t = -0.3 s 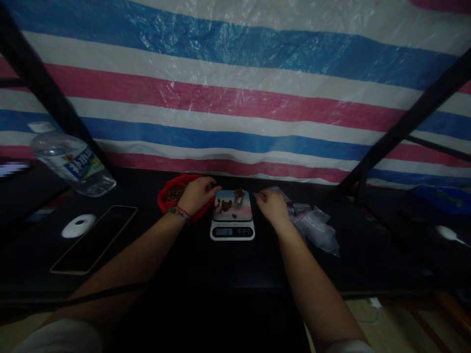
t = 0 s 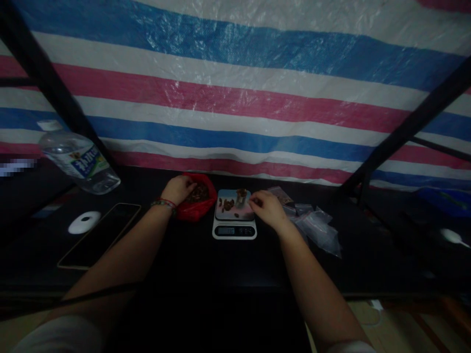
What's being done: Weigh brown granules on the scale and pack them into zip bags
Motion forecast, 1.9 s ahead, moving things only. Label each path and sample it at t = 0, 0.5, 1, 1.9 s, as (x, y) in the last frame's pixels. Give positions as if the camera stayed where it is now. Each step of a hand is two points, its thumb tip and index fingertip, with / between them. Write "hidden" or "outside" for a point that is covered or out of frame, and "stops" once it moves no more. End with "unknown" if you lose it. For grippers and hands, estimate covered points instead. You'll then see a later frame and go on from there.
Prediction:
left hand: (197, 183)/(193, 186) (201, 184)/(201, 183) (202, 198)/(209, 196) (198, 191)/(194, 195)
right hand: (250, 202)/(249, 203) (235, 213)/(233, 212) (242, 204)/(240, 205) (245, 202)/(242, 204)

